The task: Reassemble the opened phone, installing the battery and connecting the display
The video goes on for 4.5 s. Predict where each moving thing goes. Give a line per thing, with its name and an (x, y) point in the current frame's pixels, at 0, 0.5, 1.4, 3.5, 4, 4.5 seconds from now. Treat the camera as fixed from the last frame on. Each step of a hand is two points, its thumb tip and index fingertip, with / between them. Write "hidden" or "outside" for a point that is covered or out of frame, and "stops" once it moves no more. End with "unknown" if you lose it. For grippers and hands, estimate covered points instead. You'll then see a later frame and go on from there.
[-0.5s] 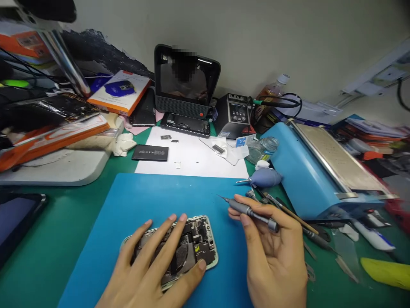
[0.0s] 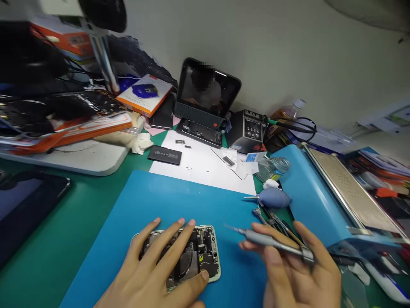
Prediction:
gray precision screwdriver: (270, 242) (257, 250) (234, 263) hidden hidden hidden
left hand: (200, 287)/(209, 270) (194, 284)/(209, 267) (193, 284)/(207, 273) (193, 293)/(208, 266) (194, 293)/(208, 261) (194, 290)/(209, 261)

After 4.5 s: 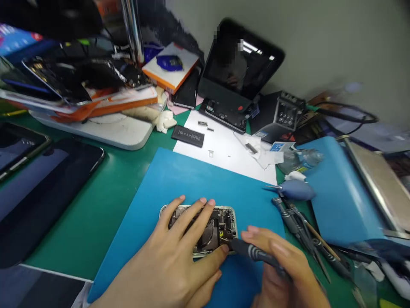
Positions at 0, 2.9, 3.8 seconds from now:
left hand: (218, 261)/(233, 240) (204, 249)/(227, 247) (211, 259)/(226, 250)

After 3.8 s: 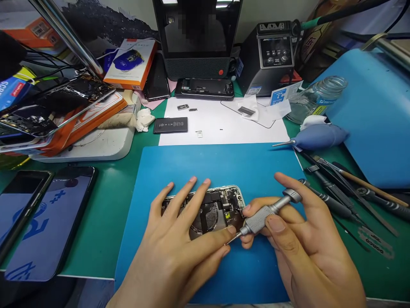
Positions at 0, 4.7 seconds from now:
left hand: (221, 240)/(236, 227) (190, 240)/(192, 197)

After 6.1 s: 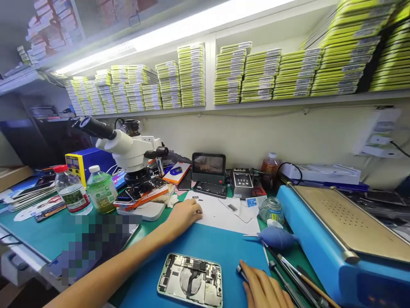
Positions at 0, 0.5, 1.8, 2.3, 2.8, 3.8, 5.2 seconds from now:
opened white phone chassis: (190, 280) (191, 278) hidden hidden (191, 281) (199, 282) (193, 275)
small SIM card tray: hidden (184, 242) (175, 244) (178, 247) hidden hidden hidden
left hand: (205, 217)/(204, 209) (187, 240)/(185, 237) (181, 242)/(177, 247) (179, 251)/(181, 252) (177, 306)/(182, 253) outside/(202, 254) (170, 232)/(176, 228)

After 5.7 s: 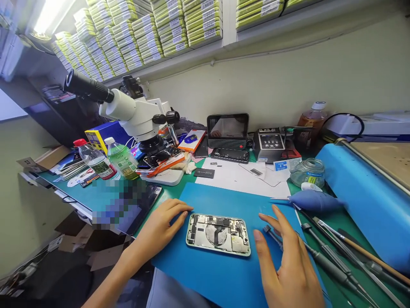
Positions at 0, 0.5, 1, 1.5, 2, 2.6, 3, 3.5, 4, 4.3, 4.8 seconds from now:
black phone battery: (204, 173) (204, 173) (206, 175) (201, 168) (197, 229) (213, 237) (215, 237) (214, 236) (205, 230) stops
left hand: (185, 211)/(193, 210) (192, 199)/(194, 194) (209, 177)/(210, 169) (211, 171)/(208, 166) (199, 234)/(204, 217) (218, 248)/(225, 225) (219, 244)/(223, 226) (211, 237)/(221, 226) (194, 237)/(203, 231) (194, 234)/(201, 230) (199, 242)/(203, 233)
right hand: (259, 231)/(272, 204) (256, 231)/(269, 204) (260, 230)/(274, 205) (259, 232)/(273, 206) (255, 230)/(268, 205) (257, 231)/(271, 205) (257, 230)/(271, 204) (257, 230)/(271, 204) (221, 238)/(213, 232) (214, 232)/(207, 227) unknown

